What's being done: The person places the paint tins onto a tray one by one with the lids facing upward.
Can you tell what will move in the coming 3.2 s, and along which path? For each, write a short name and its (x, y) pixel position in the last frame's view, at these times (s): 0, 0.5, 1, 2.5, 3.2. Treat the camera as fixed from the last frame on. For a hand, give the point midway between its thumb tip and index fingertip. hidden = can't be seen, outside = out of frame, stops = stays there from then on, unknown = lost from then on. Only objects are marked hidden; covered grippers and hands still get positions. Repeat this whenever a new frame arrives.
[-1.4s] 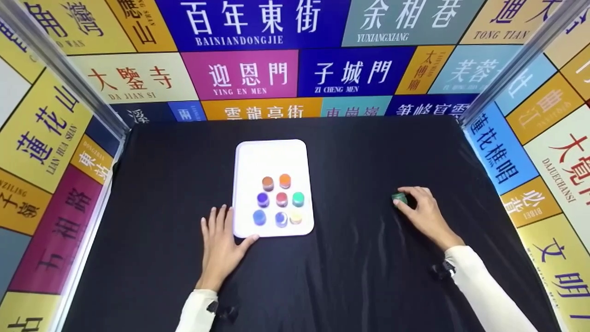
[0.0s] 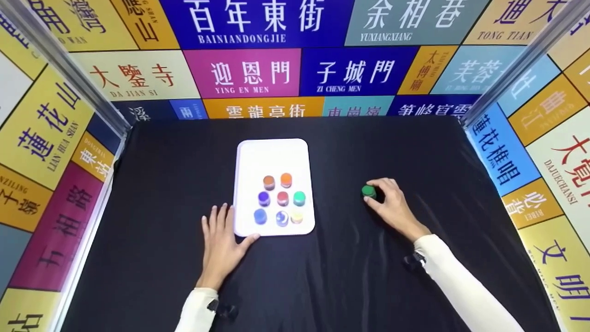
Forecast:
dark green paint tin: (369, 193) (347, 187) (327, 183) (303, 182) (303, 182)
right hand: (371, 187) (350, 182) (329, 179) (309, 177) (349, 180)

